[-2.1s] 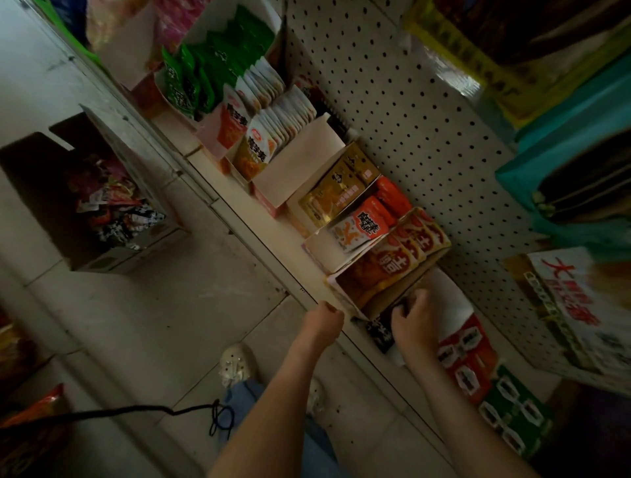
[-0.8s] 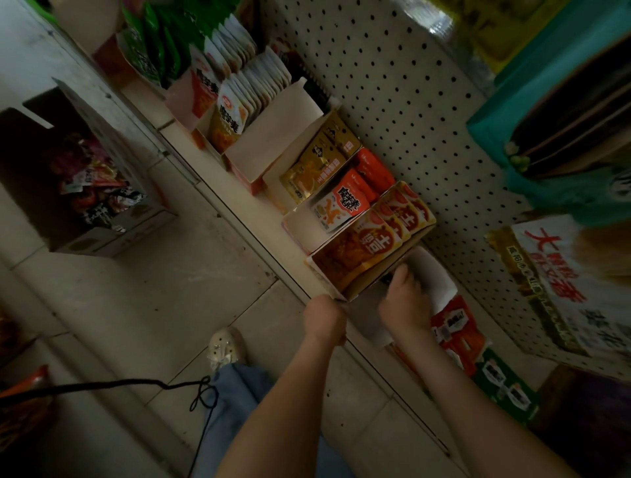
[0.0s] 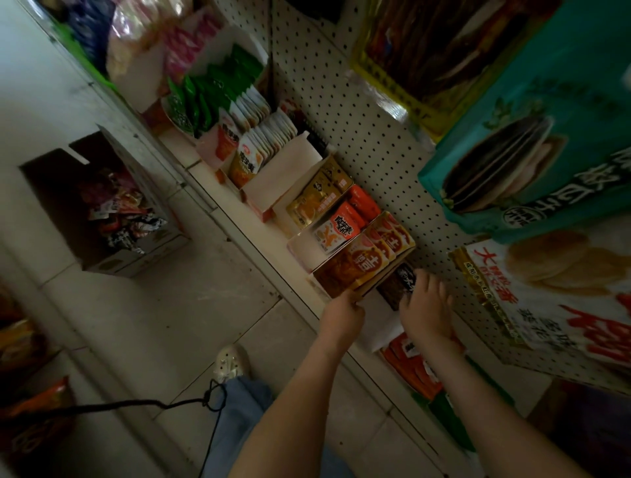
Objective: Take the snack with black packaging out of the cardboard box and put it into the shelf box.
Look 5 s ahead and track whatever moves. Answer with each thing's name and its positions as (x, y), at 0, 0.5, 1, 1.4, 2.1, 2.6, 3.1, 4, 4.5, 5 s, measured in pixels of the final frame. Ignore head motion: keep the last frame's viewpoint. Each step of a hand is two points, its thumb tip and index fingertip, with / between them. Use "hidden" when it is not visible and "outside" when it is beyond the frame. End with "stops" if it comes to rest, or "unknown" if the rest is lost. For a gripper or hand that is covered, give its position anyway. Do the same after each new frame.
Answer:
bunch of black snack packets: (133, 232) (133, 232) (133, 232) (133, 232) (137, 236) (142, 234) (140, 235) (100, 210) (108, 233) (118, 224)
left hand: (355, 304)/(358, 294) (296, 264)/(300, 264) (106, 228)/(133, 228) (50, 221)/(66, 219) (116, 227)/(114, 224) (115, 236)/(118, 229) (115, 236)/(120, 231) (101, 215)/(98, 209) (117, 236)/(111, 236) (104, 218)/(104, 219)
right hand: (408, 294)/(419, 269) (309, 256)/(307, 251) (141, 213)/(137, 208) (113, 195)/(115, 185) (150, 237)/(135, 219) (159, 222)/(140, 210) (156, 223)/(142, 210) (112, 195)/(110, 209) (161, 234)/(147, 220) (142, 223)/(140, 219)

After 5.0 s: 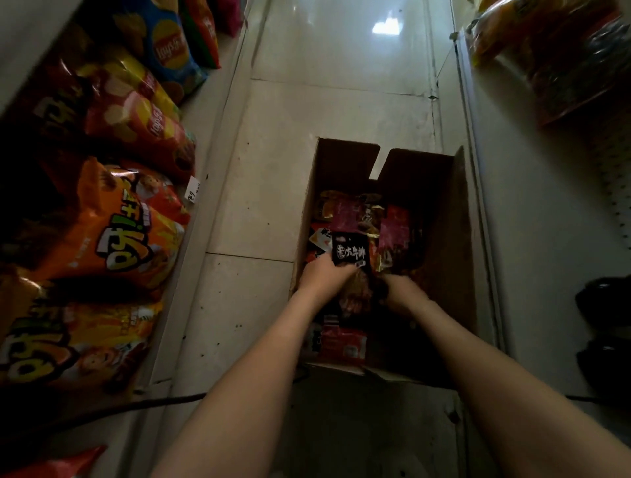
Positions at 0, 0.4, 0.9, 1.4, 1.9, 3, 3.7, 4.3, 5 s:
bunch of black snack packets: (352, 271) (380, 218) hidden hidden hidden hidden hidden hidden hidden
left hand: (359, 262)/(349, 256) (347, 192)/(342, 193) unknown
right hand: (375, 293)/(373, 280) (446, 208)/(448, 201) unknown

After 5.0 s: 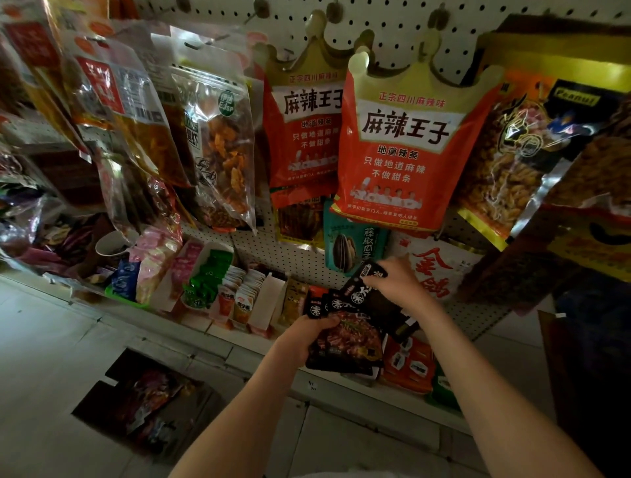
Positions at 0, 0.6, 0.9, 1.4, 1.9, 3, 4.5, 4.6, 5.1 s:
bunch of black snack packets: (350, 325) (347, 319) (352, 313) (360, 315) (361, 317) (357, 323) (359, 339) (357, 339) (362, 339)
left hand: (343, 321)/(338, 322) (337, 302)/(346, 302) (340, 307)/(339, 305) (349, 307)/(349, 305) (344, 308)/(349, 309) (364, 310)/(358, 305) (371, 337)/(351, 308) (367, 341)/(347, 317) (351, 349)/(345, 352)
right hand: (361, 275)/(366, 266) (337, 307)/(327, 297) (357, 291)/(376, 270) (372, 297)/(371, 290) (375, 305)/(375, 294) (365, 280)/(374, 260) (359, 336)/(347, 320) (359, 341)/(348, 327) (363, 336)/(360, 324)

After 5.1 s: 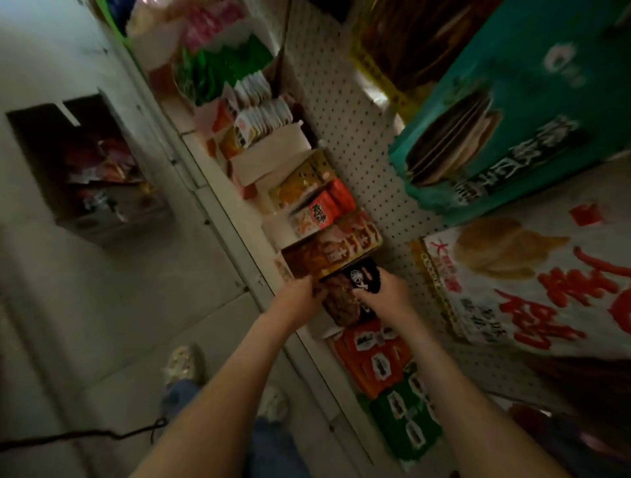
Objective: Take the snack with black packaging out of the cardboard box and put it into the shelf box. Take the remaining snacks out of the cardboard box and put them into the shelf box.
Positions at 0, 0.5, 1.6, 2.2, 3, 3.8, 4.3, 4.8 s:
bunch of black snack packets: (349, 293) (346, 292) (370, 279) hidden hidden hidden hidden hidden
red and white snack packet: hidden hidden hidden hidden hidden hidden (74, 120) outside
pink and gold snack packet: hidden hidden hidden hidden (74, 148) (79, 141) outside outside
pink and gold snack packet: hidden hidden hidden hidden (106, 141) (119, 149) (87, 145) outside
left hand: (324, 289)/(315, 285) (326, 310)/(325, 286) (282, 261)/(285, 259) (4, 186)/(20, 182) (77, 172)/(68, 172) (83, 152)/(88, 152) outside outside
right hand: (352, 288)/(359, 271) (348, 292)/(362, 275) (319, 253)/(330, 226) (76, 172)/(95, 146) (91, 166)/(110, 143) (120, 147)/(120, 136) (82, 103)/(78, 102) outside

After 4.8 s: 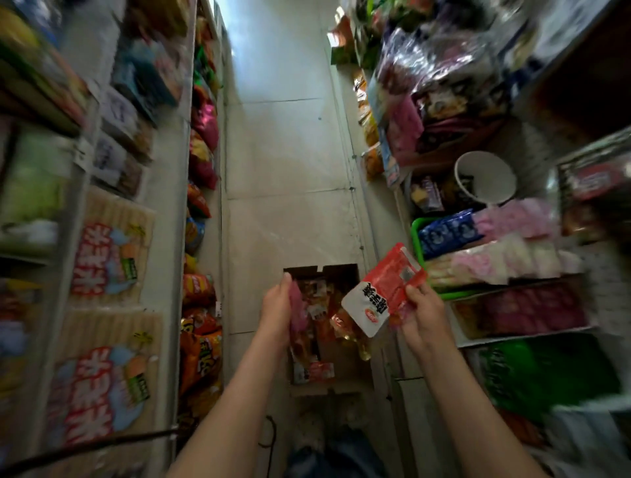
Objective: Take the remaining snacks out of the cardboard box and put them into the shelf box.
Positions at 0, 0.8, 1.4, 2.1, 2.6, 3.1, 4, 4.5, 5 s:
red and white snack packet: (385, 290) outside outside outside (598, 334) outside outside outside outside
pink and gold snack packet: (299, 317) (480, 453) (436, 422) (438, 404) outside outside outside outside outside
pink and gold snack packet: (353, 328) outside (582, 450) (511, 391) (540, 467) (512, 445) (525, 439) outside outside
left hand: (287, 274)/(301, 286) (434, 292)/(432, 337) (379, 279)/(361, 326) (431, 271)/(430, 280) (605, 345)/(570, 366) (604, 375)/(538, 378) outside/(542, 297) outside/(615, 400) outside
right hand: (404, 289)/(400, 271) (612, 371)/(572, 322) outside (625, 329)/(575, 294) (590, 302)/(547, 261) outside (629, 353)/outside outside outside

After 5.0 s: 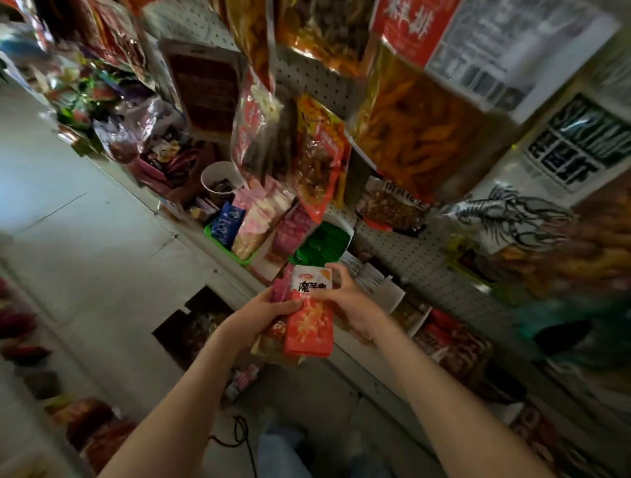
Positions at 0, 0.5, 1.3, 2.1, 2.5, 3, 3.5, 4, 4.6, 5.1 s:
red and white snack packet: (311, 310) (371, 317) (390, 294) (381, 287) hidden hidden hidden hidden hidden hidden
pink and gold snack packet: (276, 320) (328, 333) (333, 308) (330, 312) (268, 284) (237, 275) (248, 255) (275, 259) (271, 246) (269, 254)
pink and gold snack packet: (279, 330) (333, 334) (336, 306) (333, 308) (290, 253) (264, 254) (258, 247) (258, 247) hidden hidden
left hand: (305, 303)/(300, 293) (339, 321)/(332, 314) (338, 300)/(330, 295) (338, 304)/(335, 297) (263, 265)/(267, 265) (236, 272)/(233, 261) (250, 256)/(249, 247) (282, 273)/(276, 253) (274, 267)/(273, 259) (250, 258)/(253, 255)
right hand: (304, 293)/(320, 269) (371, 311)/(389, 297) (390, 293)/(398, 288) (330, 295)/(333, 283) (293, 240)/(303, 239) (277, 251)/(273, 247) (253, 235)/(260, 244) (282, 252)/(273, 250) (280, 232)/(273, 226) (274, 248)/(270, 238)

